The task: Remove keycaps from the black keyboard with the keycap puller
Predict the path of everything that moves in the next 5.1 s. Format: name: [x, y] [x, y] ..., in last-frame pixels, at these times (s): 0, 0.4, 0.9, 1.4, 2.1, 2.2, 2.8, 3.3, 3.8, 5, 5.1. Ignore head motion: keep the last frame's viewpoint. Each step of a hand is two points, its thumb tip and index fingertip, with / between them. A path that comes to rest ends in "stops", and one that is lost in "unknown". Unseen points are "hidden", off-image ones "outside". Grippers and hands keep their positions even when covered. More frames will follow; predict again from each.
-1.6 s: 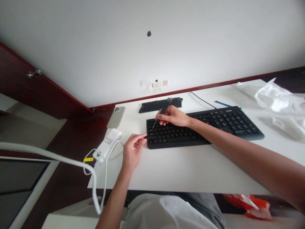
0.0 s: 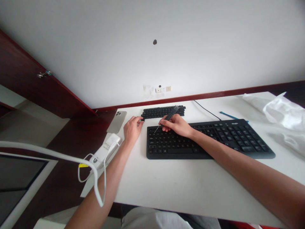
black keycap puller: [168, 116] [168, 117] [169, 118] [167, 123] [166, 129] [165, 129] [159, 136] [154, 143] [160, 140] [172, 118] [172, 119]
left hand: [143, 122]/[144, 119] [142, 122]/[143, 117] [150, 142]/[151, 138] [157, 159]/[156, 149] [156, 158]/[156, 150] [156, 158]/[156, 150] [156, 158]/[154, 150] [153, 153]/[151, 154] [155, 152]/[155, 152] [154, 153]/[157, 149] [153, 149]/[156, 145]
right hand: [159, 122]/[160, 126] [159, 122]/[160, 126] [159, 124]/[160, 126] [160, 135]/[157, 135] [161, 142]/[157, 140] [161, 143]/[157, 141] [156, 150]/[153, 149] [154, 155]/[155, 155] [155, 152]/[154, 152] [164, 125]/[161, 125] [165, 123]/[163, 123]

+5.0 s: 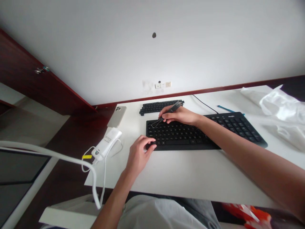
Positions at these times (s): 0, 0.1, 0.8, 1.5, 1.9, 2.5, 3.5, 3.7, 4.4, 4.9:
black keycap: [152, 144] [152, 141] [145, 118] [144, 116] [144, 116] [143, 117] [144, 118] [144, 117] [144, 115] [144, 114]
left hand: [153, 145]/[156, 141] [152, 141]/[154, 138] [147, 119]/[147, 118] [145, 118]/[146, 116] [144, 118]/[144, 117] [144, 119]/[143, 118] [144, 120]/[144, 119] [144, 119]/[145, 118] [144, 116]/[145, 116] [143, 115]/[144, 114]

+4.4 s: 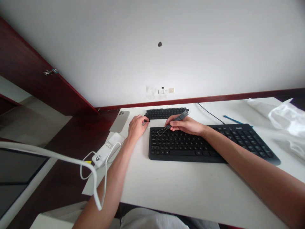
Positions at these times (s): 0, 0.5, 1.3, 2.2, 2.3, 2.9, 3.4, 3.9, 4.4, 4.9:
black keycap puller: [177, 120] [177, 119] [174, 127] [170, 131] [170, 134] [166, 143] [171, 139] [157, 142] [169, 140] [173, 134]
left hand: [148, 122]/[149, 122] [147, 121]/[147, 120] [162, 159]/[163, 149] [159, 162]/[165, 152] stops
right hand: [170, 124]/[166, 124] [170, 124]/[167, 124] [168, 135]/[167, 135] [165, 145]/[163, 143] [165, 147]/[163, 146] [164, 155]/[161, 154] [166, 151]/[164, 149] [156, 152]/[163, 152] [167, 153]/[164, 152] [171, 148]/[165, 145]

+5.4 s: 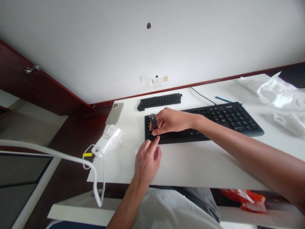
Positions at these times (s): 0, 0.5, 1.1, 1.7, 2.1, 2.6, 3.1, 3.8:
black keycap puller: [154, 123] [162, 125] [166, 121] [171, 104] [171, 105] [169, 106] [167, 108] [167, 108]
black keycap: hidden hidden hidden [155, 137] [144, 110] stops
left hand: [157, 147]/[160, 137] [157, 147]/[160, 137] [157, 147]/[160, 136] [156, 139]/[159, 135] [145, 111]/[145, 108] stops
right hand: [155, 134]/[154, 133] [160, 137]/[158, 138] [164, 133]/[160, 134] [160, 108]/[159, 109] [161, 109]/[159, 110] [159, 112]/[158, 114] stops

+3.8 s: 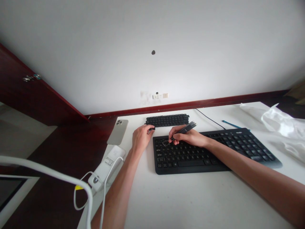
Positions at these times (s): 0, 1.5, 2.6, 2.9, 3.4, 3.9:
left hand: [153, 131]/[154, 128] [153, 131]/[154, 129] [149, 131]/[146, 124] [150, 130]/[147, 124] stops

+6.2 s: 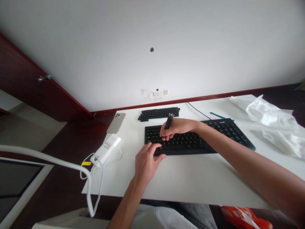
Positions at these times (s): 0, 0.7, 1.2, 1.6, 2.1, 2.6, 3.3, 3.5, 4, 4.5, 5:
black keycap puller: [168, 124] [166, 128] [163, 133] [164, 136] [167, 134] [168, 129] [168, 120] stops
black keycap: hidden hidden hidden hidden hidden hidden [160, 149] [159, 146] [151, 119] [151, 122] [150, 121]
left hand: [163, 155]/[161, 147] [161, 158]/[162, 148] [160, 161]/[162, 148] [162, 163]/[163, 148] [163, 163]/[163, 148] [162, 163]/[163, 148] [160, 151]/[162, 145] [158, 148]/[160, 145] [151, 120]/[152, 118] [151, 123]/[153, 121] [151, 123]/[152, 120]
right hand: [160, 137]/[162, 138] [159, 142]/[160, 142] [158, 146]/[158, 146] [160, 147]/[159, 148] [164, 146]/[161, 148] [164, 142]/[161, 143] [161, 123]/[160, 125] stops

